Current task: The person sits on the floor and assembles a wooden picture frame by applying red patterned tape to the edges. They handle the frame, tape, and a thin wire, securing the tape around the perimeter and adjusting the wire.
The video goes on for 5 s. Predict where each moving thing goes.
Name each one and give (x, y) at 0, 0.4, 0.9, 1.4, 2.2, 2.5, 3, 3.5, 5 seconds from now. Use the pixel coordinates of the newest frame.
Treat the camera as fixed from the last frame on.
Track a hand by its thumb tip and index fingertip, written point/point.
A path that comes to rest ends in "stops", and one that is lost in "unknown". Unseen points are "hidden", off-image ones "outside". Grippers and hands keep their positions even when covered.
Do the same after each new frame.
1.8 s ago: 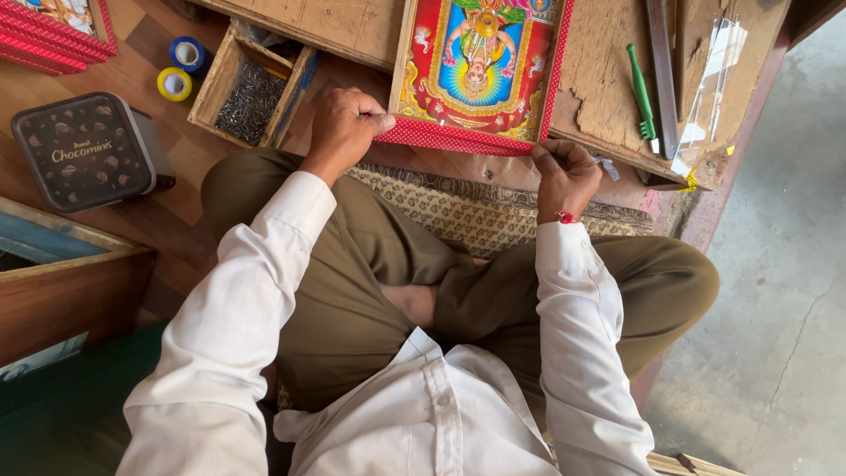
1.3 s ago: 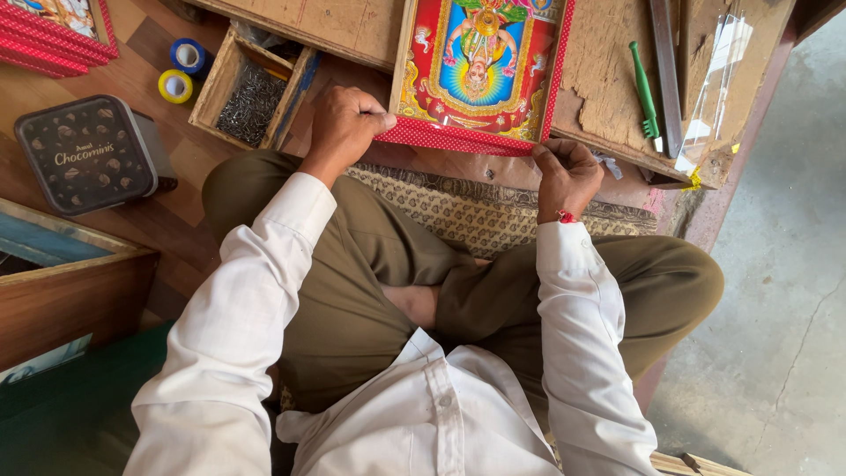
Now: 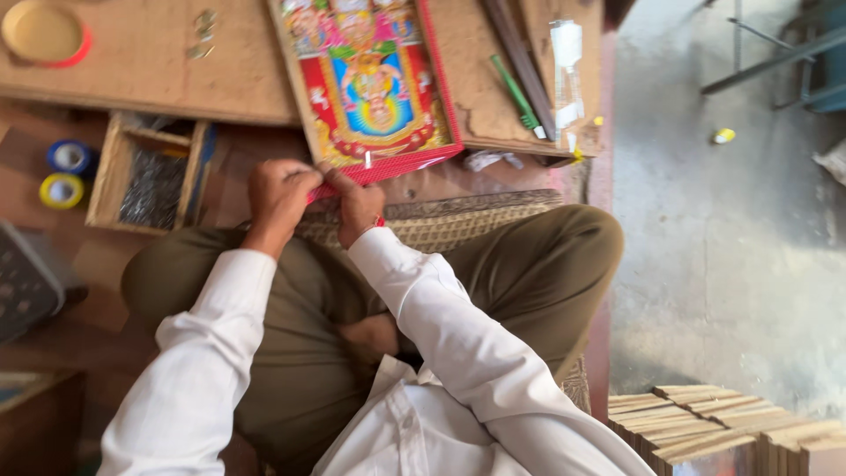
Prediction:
wooden picture frame with deity print: (366, 73) (363, 70) (373, 72) (423, 101) (387, 178) (420, 176) (436, 176) (432, 169) (380, 170)
roll of red polka-dot tape: (313, 194) (310, 195) (325, 198) (415, 222) hidden hidden (525, 174) stops
left hand: (317, 172)/(314, 173) (318, 176)/(317, 176) (332, 176)/(332, 178) (391, 188)/(384, 183) (426, 212)/(415, 192) (425, 156)/(426, 145) (433, 149)/(416, 163) (441, 144)/(422, 154) (357, 111)/(347, 83)
right hand: (328, 164)/(330, 161) (435, 168)/(436, 153) (402, 170)/(391, 170) (442, 174)/(440, 158) (460, 164)/(445, 155) (460, 174)/(445, 159) (482, 184)/(483, 150) (490, 139)/(495, 147) (404, 165)/(396, 148)

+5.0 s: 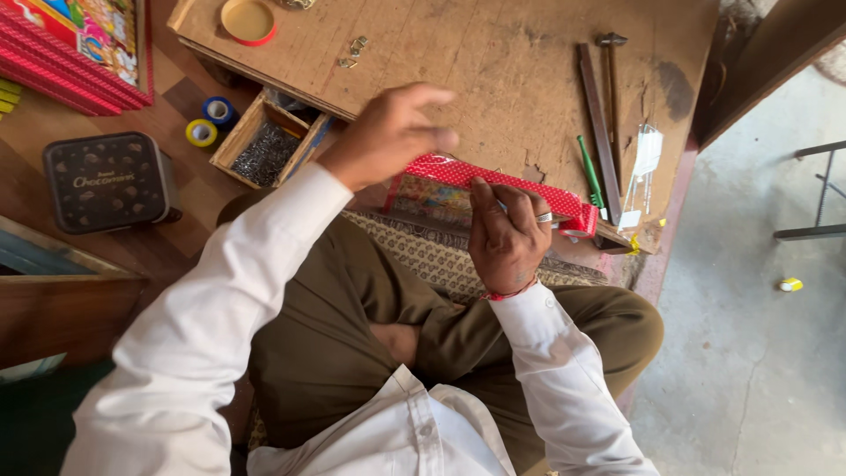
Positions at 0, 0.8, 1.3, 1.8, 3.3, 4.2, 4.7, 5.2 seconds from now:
wooden picture frame with deity print: (456, 192) (490, 196) (476, 194) (477, 186) (474, 214) (472, 228) (464, 230) (479, 213)
clear glass strip: (644, 165) (644, 165) (644, 165) (644, 165) (521, 228) (517, 173) (509, 169) (660, 163)
left hand: (455, 139)/(452, 117) (417, 153)/(414, 160) (406, 152)/(405, 155) (411, 140)/(411, 141) (410, 185)/(415, 196) (410, 204)/(410, 212) (408, 209)/(409, 214) (410, 188)/(415, 191)
right hand: (476, 195)/(476, 177) (432, 201)/(422, 173) (540, 205)/(544, 189) (623, 206)/(643, 223) (517, 232)/(537, 188) (494, 259)/(488, 246) (488, 228)/(488, 215) (649, 177)/(692, 141)

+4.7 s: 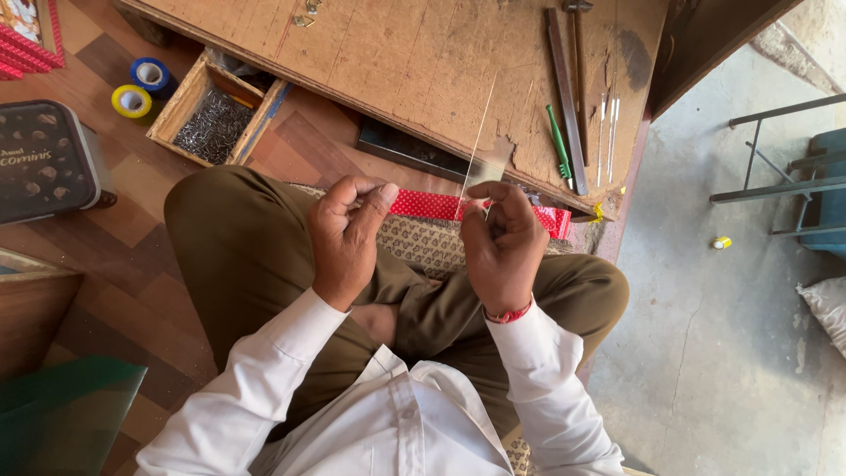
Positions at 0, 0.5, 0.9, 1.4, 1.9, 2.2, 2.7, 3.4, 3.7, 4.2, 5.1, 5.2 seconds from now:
wooden picture frame with deity print: (449, 208) (463, 190) (471, 174) (445, 178) (439, 172) (431, 170) (469, 180) (479, 183) (487, 180) (481, 174) (458, 169) (467, 173)
clear glass strip: (494, 143) (626, 134) (608, 135) stops
left hand: (390, 187)/(390, 193) (392, 165)/(396, 167) (402, 144)/(402, 142) (400, 138)/(401, 149) (402, 130)/(405, 137) (390, 127)/(393, 123) (444, 178)/(447, 133) (507, 168)/(482, 167) (506, 156)/(481, 156) (470, 175)/(467, 146) (418, 144)/(408, 120) (450, 151)/(440, 129)
right hand: (473, 205)/(473, 191) (615, 148)/(655, 112) (612, 117)/(638, 100) (447, 156)/(453, 158) (427, 176)/(428, 157) (430, 169)/(428, 150) (486, 191)/(520, 133) (539, 170)/(537, 174) (557, 177)/(574, 155) (510, 180)/(502, 159) (538, 174)/(540, 147) (531, 172)/(539, 142)

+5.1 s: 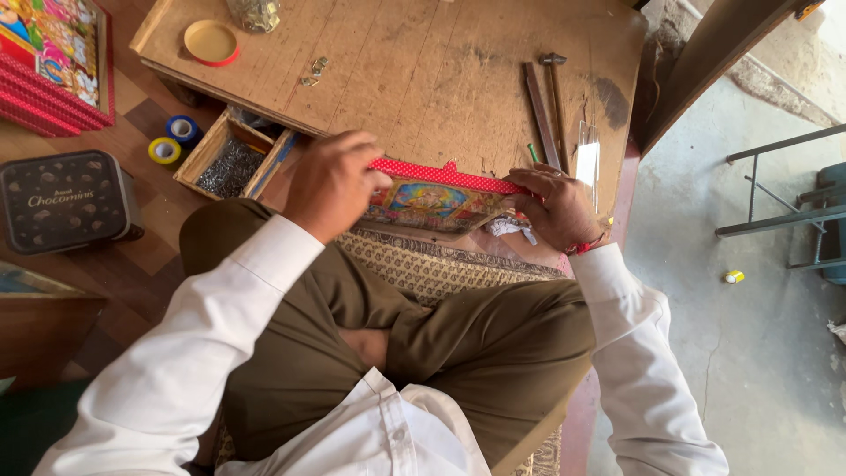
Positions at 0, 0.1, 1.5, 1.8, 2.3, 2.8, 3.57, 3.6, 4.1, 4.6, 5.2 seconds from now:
wooden picture frame with deity print: (430, 196) (437, 198) (443, 198) (443, 199) (435, 203) (434, 205) (438, 220) (438, 222) (403, 208) (435, 129) (417, 133)
left hand: (389, 173)/(380, 153) (418, 178)/(408, 159) (427, 190)/(455, 173) (450, 173)/(444, 174) (450, 179)/(443, 180) (445, 166)/(442, 174) (425, 209)/(433, 188) (427, 208)/(431, 187) (337, 200)/(333, 191) (346, 135)/(322, 109) (322, 146)/(322, 144)
right hand: (507, 200)/(508, 176) (496, 197)/(501, 170) (386, 264)/(406, 241) (444, 211)/(451, 206) (446, 199)/(465, 171) (446, 204)/(448, 187) (452, 219)/(453, 198) (455, 221)/(459, 199) (471, 222)/(476, 201) (531, 181)/(526, 178) (486, 189)/(475, 192)

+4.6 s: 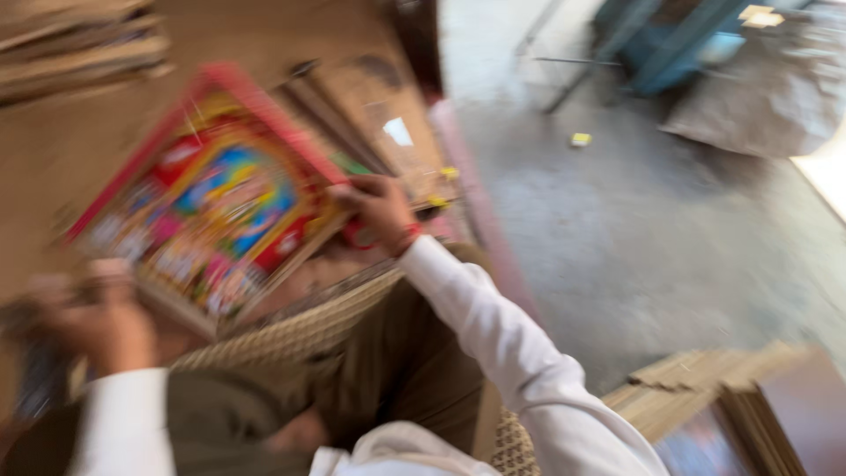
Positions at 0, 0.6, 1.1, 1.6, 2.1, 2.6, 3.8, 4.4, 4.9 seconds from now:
roll of red polka-dot tape: (360, 234) (360, 234) (304, 272) (204, 296) (111, 310) (101, 307) (104, 315) (107, 316) (116, 319)
left hand: (115, 273)/(70, 265) (131, 283)/(132, 279) (335, 298)/(318, 279) (238, 311)/(221, 304) (151, 305)/(110, 295) (151, 303)/(127, 286) (139, 292)/(130, 288) (140, 293)/(129, 290) (146, 299)/(139, 295)
right hand: (336, 191)/(334, 188) (322, 213)/(314, 222) (319, 227)/(313, 236) (315, 226)/(315, 235) (340, 227)/(335, 228) (328, 253)/(327, 244) (328, 240)/(328, 229) (327, 240)/(329, 229) (311, 232)/(330, 230)

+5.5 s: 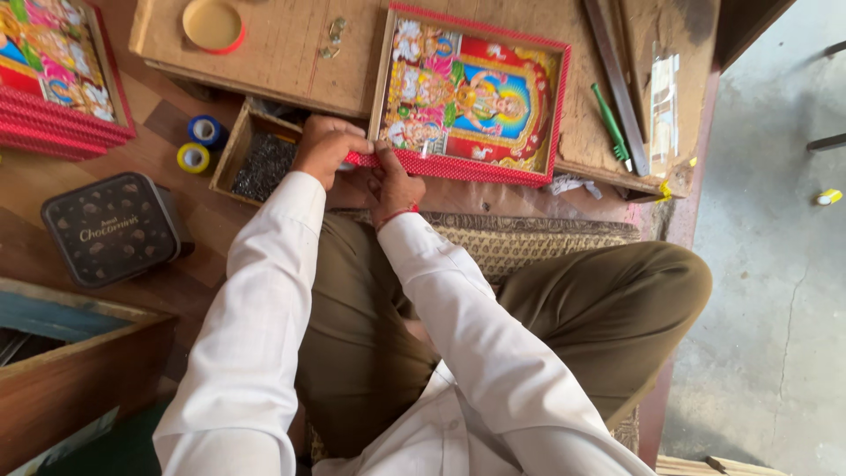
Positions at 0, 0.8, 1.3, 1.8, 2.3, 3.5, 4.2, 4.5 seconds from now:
wooden picture frame with deity print: (469, 95) (545, 117) (458, 182) (496, 191) (499, 191) (478, 192) (475, 185) (469, 183)
roll of red polka-dot tape: (349, 160) (507, 272) (560, 231) (610, 191) stops
left hand: (374, 140)/(370, 131) (436, 202)/(402, 174) (462, 209)/(460, 203) (495, 191)/(485, 184) (481, 163)/(484, 176) (452, 120)/(437, 116) (397, 150)/(391, 160) (396, 150)/(390, 157)
right hand: (381, 136)/(386, 142) (551, 203)/(553, 187) (544, 191)/(527, 185) (528, 196)/(514, 183) (520, 181)/(530, 176) (502, 206)/(496, 187) (496, 198)/(494, 185) (454, 195)/(452, 180)

